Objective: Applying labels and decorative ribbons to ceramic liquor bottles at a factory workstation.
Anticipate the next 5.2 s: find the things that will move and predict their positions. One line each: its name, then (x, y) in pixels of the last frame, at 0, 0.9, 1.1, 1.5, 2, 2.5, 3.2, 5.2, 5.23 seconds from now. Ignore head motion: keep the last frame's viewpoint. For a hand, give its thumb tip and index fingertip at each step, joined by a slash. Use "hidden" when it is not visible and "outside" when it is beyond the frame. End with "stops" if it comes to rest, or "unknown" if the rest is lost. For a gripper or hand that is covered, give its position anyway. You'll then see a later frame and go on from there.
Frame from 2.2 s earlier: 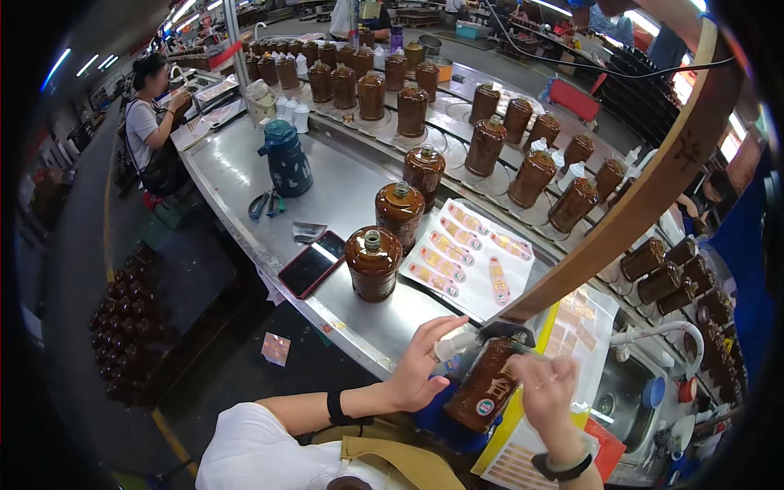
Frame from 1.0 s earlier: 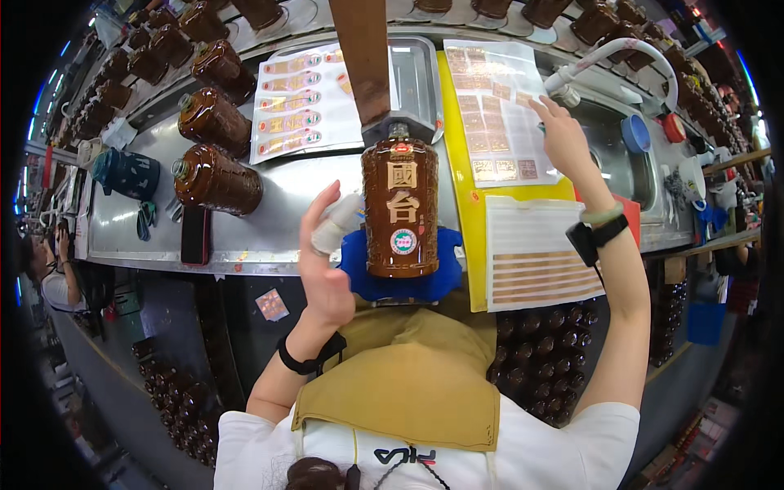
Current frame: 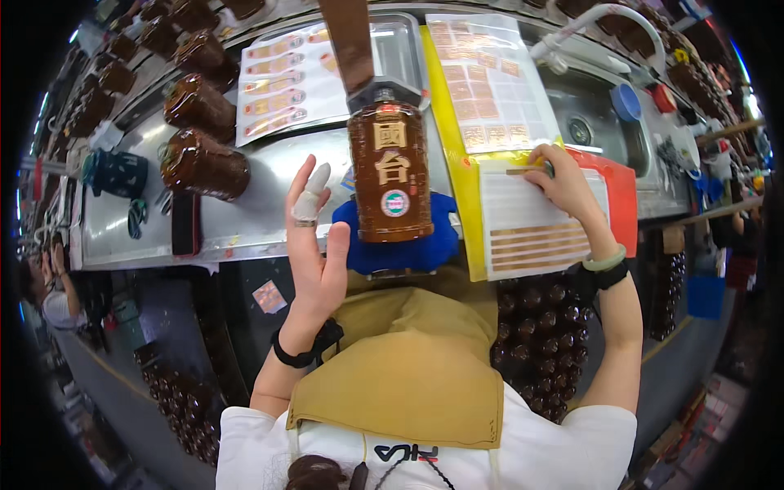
green and black squeegee: (549, 170) (551, 166) (561, 184) (465, 255) (477, 239) stops
thin gold ribbon strip: (524, 169) (530, 159) (523, 175) (364, 243) (327, 230) (322, 217) (334, 211) (255, 218) (253, 221)
left hand: (340, 220)/(322, 169) (310, 208)/(311, 166) (346, 219)/(327, 168) (405, 258)/(396, 214) (352, 238)/(349, 199) (335, 219)/(356, 208) (367, 236)/(356, 204) stops
right hand: (527, 179)/(534, 161) (533, 163)/(535, 159) (535, 180)/(537, 175) (426, 250)/(422, 244) (440, 236)/(452, 232) (431, 231)/(447, 231) (432, 230)/(448, 233) (485, 220)/(472, 207) (480, 221)/(468, 210)

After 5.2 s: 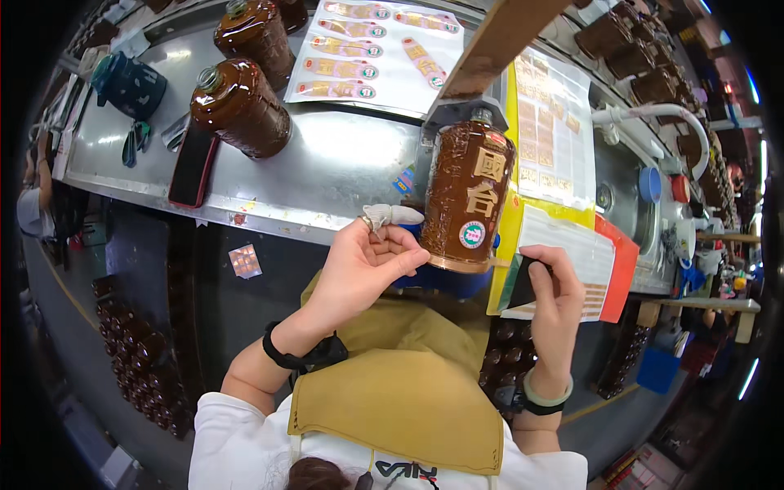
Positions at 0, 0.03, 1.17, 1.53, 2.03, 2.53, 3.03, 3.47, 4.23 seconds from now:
green and black squeegee: (521, 282) (518, 281) (512, 271) (514, 272) (521, 272) (541, 273) (523, 286) (521, 283) (518, 278)
left hand: (420, 256)/(414, 220) (419, 255)/(413, 219) (405, 266)/(392, 215) (430, 287)/(425, 246) (425, 276)/(414, 238) (439, 275)/(447, 253) (423, 259)/(417, 241) (426, 257)/(439, 254) (418, 260)/(432, 254)
right hand: (532, 268)/(525, 254) (527, 268)/(520, 255) (478, 261)/(501, 250) (480, 262)/(503, 250) (492, 260)/(508, 249) (533, 253)/(512, 254) (529, 253)/(512, 260) (519, 253)/(510, 255) (478, 278)/(498, 255)

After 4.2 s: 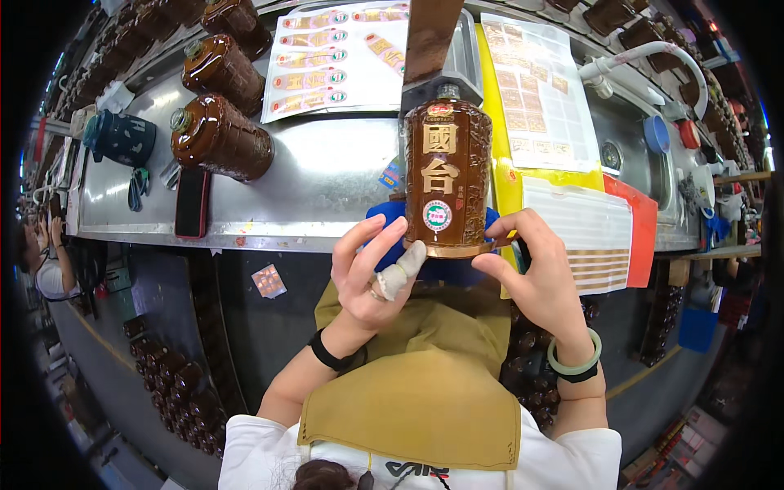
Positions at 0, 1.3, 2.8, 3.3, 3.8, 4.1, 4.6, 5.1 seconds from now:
green and black squeegee: (521, 256) (519, 249) (517, 249) (525, 258) (539, 268) (532, 261) (527, 256) (538, 265)
thin gold ribbon strip: (454, 251) (455, 247) (477, 248) (479, 249) (457, 256) (454, 253) (469, 251) (460, 255)
left hand: (414, 253)/(423, 245) (418, 251)/(424, 241) (444, 255)/(454, 249) (437, 250)/(447, 239) (427, 247)/(412, 220) (420, 245)/(410, 222) (440, 247)/(449, 242) (409, 246)/(417, 232)
right hand: (478, 262)/(496, 235) (472, 250)/(495, 235) (475, 264)/(498, 226) (489, 261)/(504, 244) (498, 261)/(512, 261) (495, 253)/(510, 253) (490, 249)/(504, 250) (497, 256)/(509, 257)

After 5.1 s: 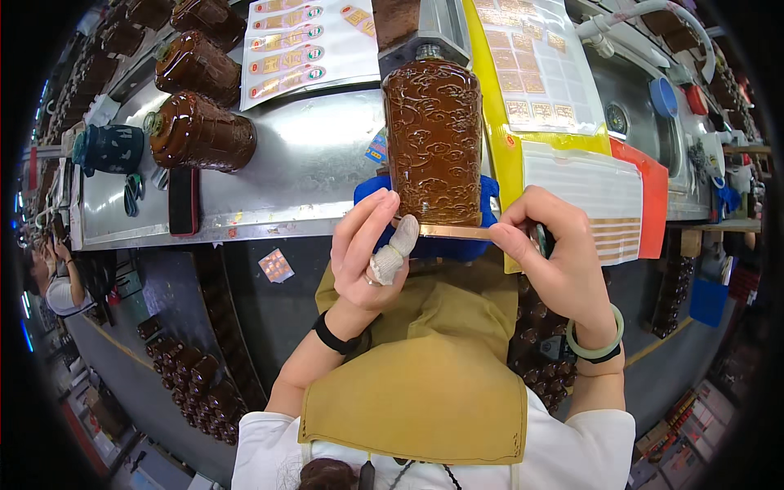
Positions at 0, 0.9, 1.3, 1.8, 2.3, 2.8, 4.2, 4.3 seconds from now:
green and black squeegee: (540, 240) (531, 236) (529, 231) (527, 232) (524, 227) (525, 233) (504, 230) (504, 230)
thin gold ribbon strip: (453, 232) (447, 230) (453, 228) (444, 229) (454, 227) (443, 229) (431, 231) (431, 231)
left hand: (400, 223)/(404, 209) (403, 222)/(407, 212) (420, 222)/(431, 218) (402, 221)/(399, 203) (418, 221)/(422, 211) (403, 222)/(400, 204) (407, 217)/(410, 207) (406, 217)/(410, 207)
right hand: (494, 231)/(508, 231) (484, 228)/(497, 228) (484, 223)/(498, 224) (481, 226)/(493, 225) (480, 222)/(494, 222) (480, 226)/(497, 229) (451, 229)/(476, 209) (451, 229)/(475, 210)

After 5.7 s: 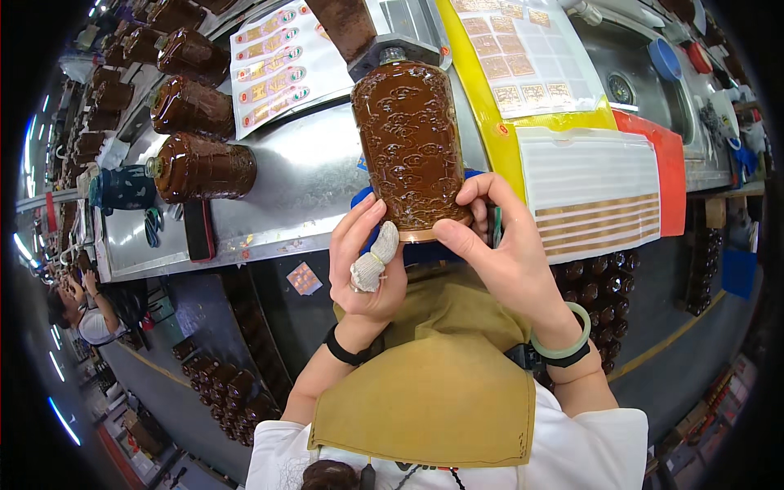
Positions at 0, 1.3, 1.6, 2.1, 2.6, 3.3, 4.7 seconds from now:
green and black squeegee: (495, 225) (505, 236) (462, 256) (490, 243) (479, 225) (489, 222) (477, 255)
thin gold ribbon strip: (419, 236) (438, 227) (418, 232) (428, 230) (425, 232) (426, 232) (438, 226)
left hand: (392, 228)/(377, 206) (420, 232)/(404, 199) (423, 228)/(406, 187) (442, 235)/(399, 180) (412, 237)/(411, 223) (440, 241)/(428, 210) (410, 220)/(401, 209)
right hand: (441, 227)/(460, 207) (520, 199)/(511, 190) (463, 224)/(457, 214) (503, 207)/(498, 200) (440, 226)/(468, 198) (474, 202)/(490, 183) (481, 218)/(485, 215)

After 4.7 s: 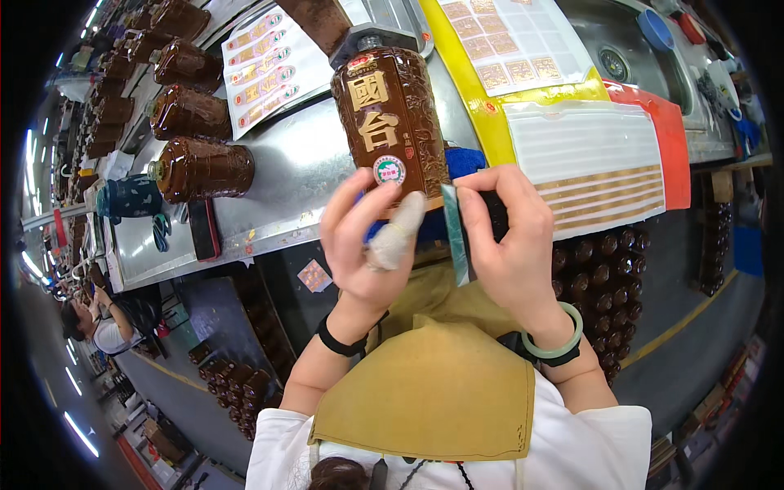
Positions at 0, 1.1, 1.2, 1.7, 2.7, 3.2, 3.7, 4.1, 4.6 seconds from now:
green and black squeegee: (467, 230) (478, 223) (462, 235) (479, 222) (540, 25) hidden hidden hidden (472, 119)
thin gold ribbon strip: (426, 205) (410, 210) (404, 210) (409, 208) (414, 214) (415, 216) (416, 216) (416, 209) (415, 215)
square gold text label: hidden hidden hidden hidden outside (565, 30) (512, 52) (385, 128) (402, 135)
left hand: (400, 201)/(387, 189) (375, 205)/(356, 191) (376, 207)/(357, 192) (375, 207)/(354, 190) (398, 199)/(350, 149) (395, 198)/(352, 150) (399, 199)/(354, 150) (406, 184)/(324, 107) (387, 134)/(344, 92)
right hand: (468, 193)/(472, 190) (472, 190)/(477, 188) (468, 194)/(472, 191) (476, 184)/(479, 187) (552, 26)/(523, 5) (568, 29)/(583, 25) (496, 63)/(478, 58) (390, 112)/(350, 98) (411, 130)/(433, 64)

